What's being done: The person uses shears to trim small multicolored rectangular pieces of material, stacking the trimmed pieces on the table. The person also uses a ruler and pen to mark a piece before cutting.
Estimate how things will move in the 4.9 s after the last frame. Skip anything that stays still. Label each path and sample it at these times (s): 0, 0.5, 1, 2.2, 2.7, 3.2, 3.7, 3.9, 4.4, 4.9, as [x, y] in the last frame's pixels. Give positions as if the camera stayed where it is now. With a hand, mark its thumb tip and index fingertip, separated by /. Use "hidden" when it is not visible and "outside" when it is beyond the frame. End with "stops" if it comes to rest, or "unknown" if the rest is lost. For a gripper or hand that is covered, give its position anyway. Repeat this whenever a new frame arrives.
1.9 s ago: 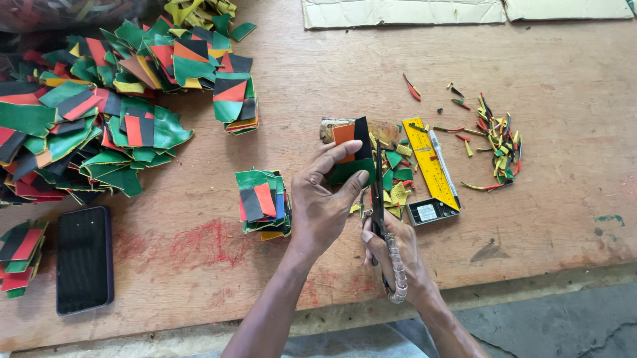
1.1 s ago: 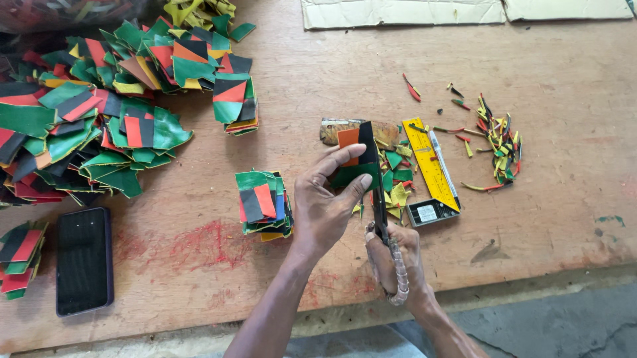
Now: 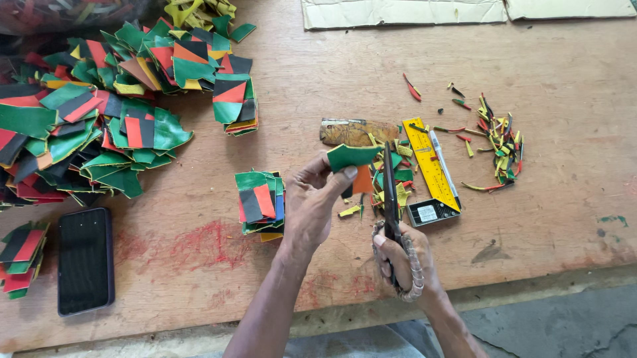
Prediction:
shears with wrapped handles: [393, 229] [387, 227] [382, 226] [384, 223] [386, 218] [384, 214] [392, 208] [383, 208] [364, 207] [341, 203]
green, black and orange patchwork piece: [353, 167] [357, 164] [356, 166] [362, 170] [364, 170] [364, 174] [277, 176] [260, 196] [274, 189] [277, 200]
stack of trimmed multicolored pieces: [261, 203] [261, 203] [261, 203] [261, 203] [261, 203] [261, 203] [261, 203] [261, 203] [272, 195] [266, 199]
left hand: [356, 168]/[351, 158] [363, 175]/[357, 149] [362, 175]/[359, 150] [367, 179]/[366, 153] [370, 180]/[368, 154] [369, 182]/[368, 157] [281, 176]/[274, 153] [262, 195]/[248, 164] [289, 197]/[254, 169] [293, 206]/[257, 170]
right hand: [378, 236]/[382, 248] [371, 245]/[373, 248] [367, 234]/[370, 241] [369, 232]/[372, 243] [366, 228]/[370, 236] [369, 220]/[372, 235] [378, 217]/[380, 235] [368, 214]/[373, 233] [363, 228]/[383, 221] [340, 222]/[350, 201]

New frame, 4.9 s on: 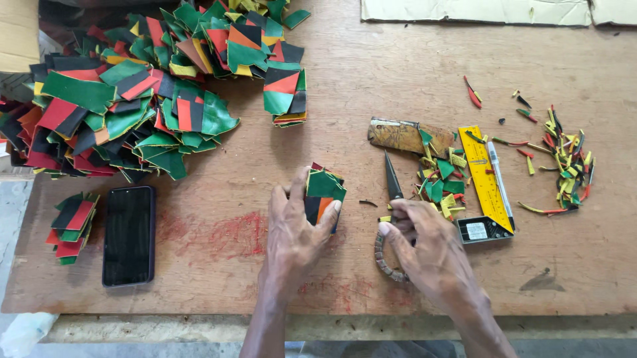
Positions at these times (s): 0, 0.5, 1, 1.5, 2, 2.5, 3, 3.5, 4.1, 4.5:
shears with wrapped handles: [398, 213] [382, 206] stops
green, black and orange patchwork piece: [322, 197] [328, 204] [345, 162] [315, 77] [327, 116] hidden hidden hidden hidden hidden
stack of trimmed multicolored pieces: [322, 201] [321, 201] [326, 150] [296, 62] [310, 102] [313, 146] [303, 143] [304, 144] [311, 149] [310, 149]
stack of trimmed pieces with a red triangle on top: [286, 93] [286, 93] [286, 93] [283, 76] [294, 97] hidden hidden hidden hidden hidden
left hand: [338, 205]/[304, 163] [330, 208]/[311, 172] [303, 155]/[293, 132] [299, 81]/[280, 81] [326, 117]/[286, 79] [327, 200]/[303, 104] [332, 205]/[298, 107] [333, 204]/[294, 112] [331, 215]/[296, 117] [336, 218]/[307, 117]
right hand: [385, 228]/[396, 205] [338, 220]/[336, 196] [344, 175]/[354, 136] [313, 88]/[310, 85] [330, 126]/[319, 118] [332, 203]/[363, 130] [331, 150]/[318, 133] [340, 128]/[343, 104] [313, 146]/[309, 129] [335, 104]/[337, 105]

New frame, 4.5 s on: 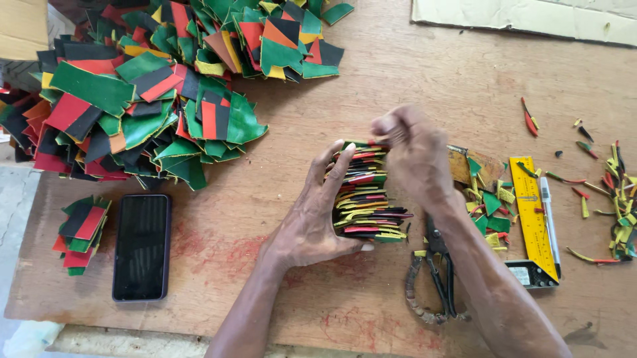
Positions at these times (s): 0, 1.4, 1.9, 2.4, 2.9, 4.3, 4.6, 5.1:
stack of trimmed multicolored pieces: [363, 193] [366, 188] [364, 188] [365, 185] [361, 191] [360, 207] [362, 205] [366, 204]
left hand: [372, 251]/[352, 141] [372, 241]/[359, 187] [373, 244]/[360, 188] [368, 243]/[347, 168] [372, 247]/[314, 146] [366, 266]/[334, 157] stops
right hand: [379, 121]/[379, 121] [396, 166]/[394, 151] [370, 185]/[355, 173] [375, 184]/[355, 173] [364, 121]/[366, 121] [369, 202]/[370, 178] [387, 184]/[388, 176] [381, 188]/[359, 184]

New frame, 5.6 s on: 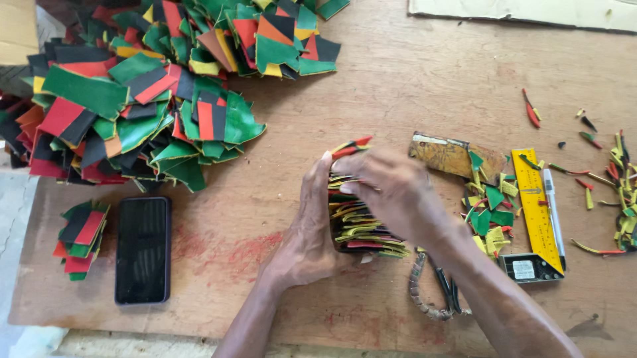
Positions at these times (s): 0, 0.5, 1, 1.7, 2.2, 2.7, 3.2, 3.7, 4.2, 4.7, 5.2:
stack of trimmed multicolored pieces: [360, 201] [361, 199] [364, 200] [362, 198] [363, 197] [363, 197] [368, 206] [361, 204] [360, 204] [366, 127] [341, 119]
left hand: [370, 257]/[319, 152] [370, 256]/[320, 149] [371, 259]/[327, 149] [371, 259]/[326, 150] [381, 261]/[330, 149] [376, 254]/[344, 160] [376, 262]/[346, 161] [373, 250]/[343, 157] [372, 250]/[350, 162] [360, 172]/[354, 71] [331, 167]/[348, 77]
right hand: [342, 189]/[333, 171] [371, 182]/[364, 178] [398, 156]/[388, 152] [413, 186]/[413, 177] [404, 175]/[388, 134] [390, 165]/[380, 134] [373, 163]/[353, 160] [373, 167]/[355, 139] [371, 238]/[363, 161] [375, 175]/[379, 78] [337, 163]/[353, 71]

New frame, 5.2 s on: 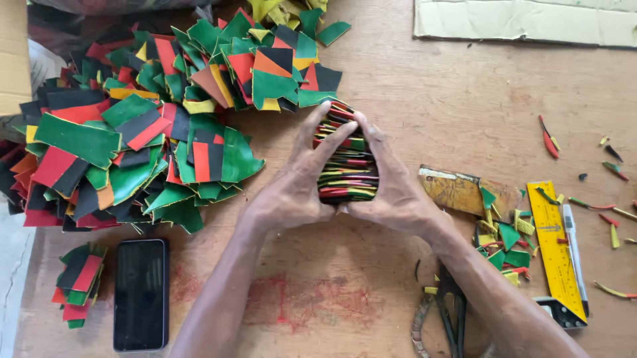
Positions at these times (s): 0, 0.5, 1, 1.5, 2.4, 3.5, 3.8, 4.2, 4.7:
stack of trimmed multicolored pieces: [347, 157] [327, 171] [329, 175] [336, 179] [327, 176] stops
bunch of untrimmed multicolored pieces: [267, 71] [267, 71] [267, 71] [267, 71] [260, 73] [255, 71] [214, 77] [237, 307] [299, 324]
left hand: [337, 213]/[353, 124] [338, 229]/[320, 142] [348, 225]/[305, 143] [354, 236]/[306, 139] [280, 94]/[218, 68] [274, 92]/[223, 66] [234, 108]/[138, 81] [260, 334]/[175, 297] outside/[230, 319]
right hand: [343, 210]/[358, 115] [310, 211]/[326, 124] [321, 162]/[325, 117] [320, 129]/[326, 111] [289, 91]/[288, 63] [283, 102]/[279, 48] [250, 116]/[243, 32] outside/[296, 326] outside/[345, 310]

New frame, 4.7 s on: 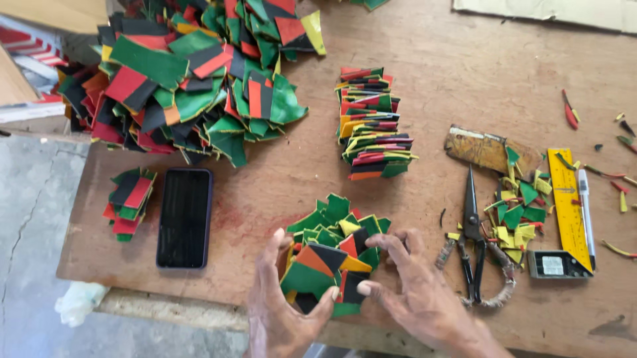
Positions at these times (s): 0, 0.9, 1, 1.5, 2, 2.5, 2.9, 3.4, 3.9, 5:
shears with wrapped handles: [474, 239] [474, 239] [474, 239] [474, 239] [473, 244] [546, 260] [575, 257] [573, 247] [595, 272] [595, 272]
stack of trimmed multicolored pieces: [371, 124] [360, 123] [358, 128] [367, 126] stops
bunch of untrimmed multicolored pieces: [328, 257] [343, 257] [344, 257] [377, 247] [365, 244] [381, 241] stops
yellow try square ruler: [568, 211] [568, 211] [568, 211] [568, 211] [568, 211] [605, 211] outside outside [626, 202] [626, 202]
white pen: [587, 214] [587, 214] [587, 214] [587, 214] [587, 214] [626, 210] outside outside outside outside
rusty flat blade: [493, 151] [493, 151] [493, 151] [493, 151] [493, 151] [493, 151] [493, 151] [493, 151] [495, 147] [545, 177]
pile of green and yellow offcuts: [519, 211] [519, 211] [519, 211] [519, 211] [519, 211] [558, 220] [588, 213] [590, 205] [593, 223] [593, 223]
left hand: [331, 294]/[276, 235] [330, 289]/[321, 236] [335, 284]/[325, 231] [372, 275]/[368, 220] [416, 265]/[404, 214] [449, 253]/[435, 212] [450, 273]/[482, 243] [477, 277]/[491, 245] [480, 263]/[482, 233] [426, 286]/[420, 245]
right hand: [369, 290]/[373, 243] [341, 169]/[343, 119] [350, 170]/[360, 120] [449, 262]/[473, 223] [449, 294]/[471, 246] [516, 314]/[540, 268] [467, 262]/[462, 226] [547, 248]/[544, 218] [503, 171]/[516, 124] [554, 195]/[533, 178]

